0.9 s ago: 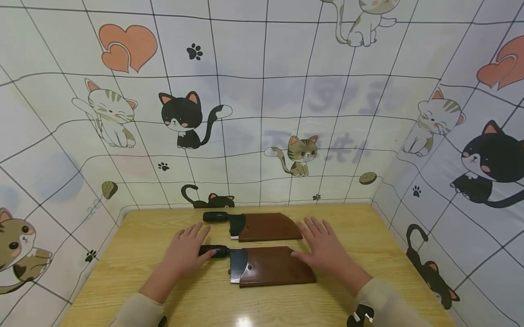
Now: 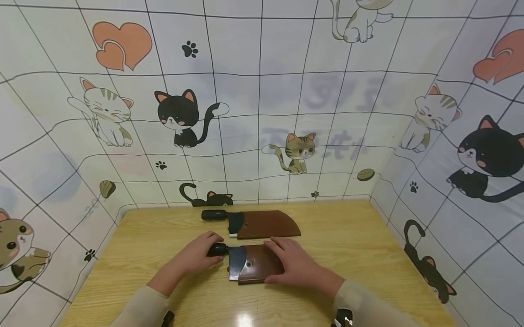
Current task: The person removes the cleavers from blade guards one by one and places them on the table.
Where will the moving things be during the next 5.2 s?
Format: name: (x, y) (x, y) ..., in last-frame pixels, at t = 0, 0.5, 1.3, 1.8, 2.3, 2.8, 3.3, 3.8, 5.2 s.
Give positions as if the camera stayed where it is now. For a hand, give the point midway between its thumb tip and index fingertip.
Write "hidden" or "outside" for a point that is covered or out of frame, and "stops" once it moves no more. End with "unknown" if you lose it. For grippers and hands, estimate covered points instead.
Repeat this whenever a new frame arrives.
black-handled steel cleaver: (239, 260) (239, 259) (240, 256) (244, 253) (243, 254) (241, 252) (241, 252) (238, 252) (235, 250)
brown leather blade guard: (274, 263) (275, 263) (275, 259) (282, 255) (281, 256) (281, 255) (280, 254) (278, 255) (281, 251)
left hand: (227, 250) (228, 252) (228, 249) (232, 246) (231, 246) (229, 244) (228, 243) (225, 243) (221, 240)

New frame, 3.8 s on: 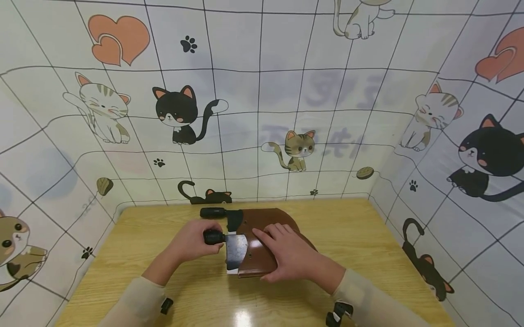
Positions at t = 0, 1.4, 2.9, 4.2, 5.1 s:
black-handled steel cleaver: (237, 251) (234, 248) (229, 248) (225, 248) (224, 248)
brown leather blade guard: (278, 253) (280, 250) (288, 248) (293, 248) (296, 247)
left hand: (224, 241) (220, 238) (214, 238) (211, 238) (209, 238)
right hand: (260, 254) (263, 250) (272, 249) (278, 248) (279, 247)

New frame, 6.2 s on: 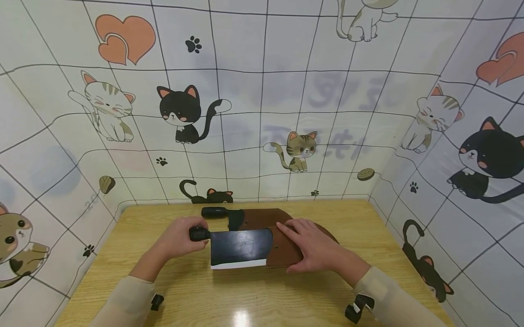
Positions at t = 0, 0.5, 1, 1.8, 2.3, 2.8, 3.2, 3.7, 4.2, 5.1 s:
black-handled steel cleaver: (224, 248) (221, 248) (218, 247) (212, 252) (213, 255) stops
brown leather blade guard: (300, 247) (304, 246) (309, 246) (318, 249) (318, 253) (318, 256) stops
left hand: (209, 238) (207, 238) (204, 238) (196, 243) (198, 246) (199, 248) (199, 248) (201, 251) (204, 245) (217, 221)
right hand: (285, 247) (288, 247) (293, 247) (303, 248) (304, 253) (303, 257) (302, 258) (303, 258) (303, 255) (290, 230)

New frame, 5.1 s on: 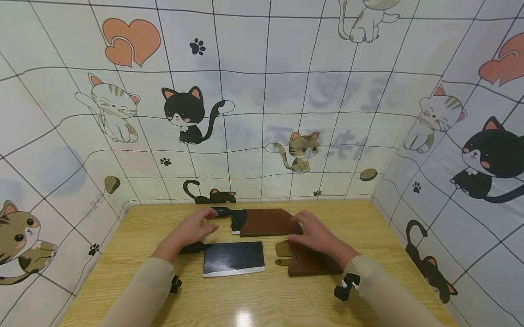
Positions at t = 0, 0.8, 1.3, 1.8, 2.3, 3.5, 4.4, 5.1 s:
brown leather blade guard: (271, 223) (271, 223) (271, 223) (271, 222) (271, 221) (274, 215) stops
left hand: (220, 221) (230, 211) (231, 212) (232, 212) (232, 210) (231, 208) stops
right hand: (292, 230) (264, 219) (261, 221) (261, 222) (261, 220) (265, 215) stops

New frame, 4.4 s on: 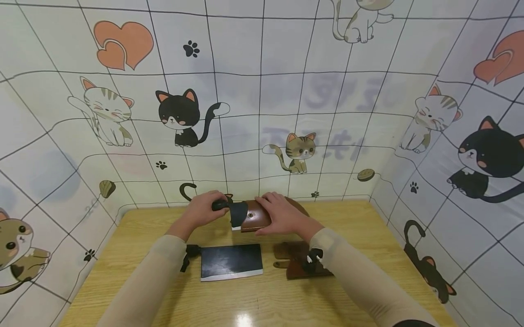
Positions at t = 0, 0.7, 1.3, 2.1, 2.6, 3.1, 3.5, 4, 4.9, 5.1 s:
brown leather blade guard: (274, 215) (275, 216) (279, 214) (281, 214) (280, 215) (280, 215) (279, 215) (280, 216) (287, 217) (287, 217)
right hand: (259, 216) (261, 217) (265, 214) (266, 215) (266, 215) (267, 217) (266, 217) (266, 217) (273, 218) (273, 218)

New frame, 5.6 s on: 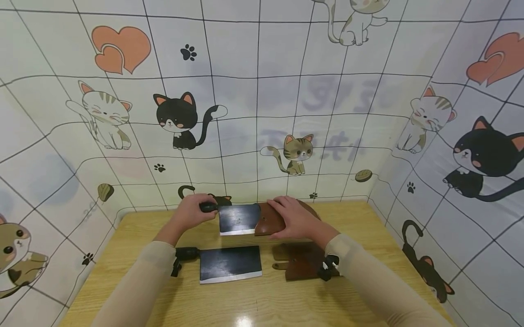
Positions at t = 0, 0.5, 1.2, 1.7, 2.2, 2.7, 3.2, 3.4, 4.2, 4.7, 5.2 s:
black-handled steel cleaver: (230, 218) (230, 218) (229, 218) (228, 218) (228, 218) (227, 219) (225, 219) (224, 220) (217, 221) stops
brown leather blade guard: (287, 218) (288, 217) (290, 216) (292, 216) (293, 216) (296, 216) (298, 216) (299, 216) (304, 217) stops
left hand: (220, 210) (219, 209) (218, 209) (217, 209) (216, 209) (215, 209) (213, 211) (213, 211) (206, 213) stops
right hand: (272, 219) (274, 219) (276, 218) (278, 218) (279, 218) (282, 218) (285, 218) (286, 218) (292, 217) (293, 219) (291, 221)

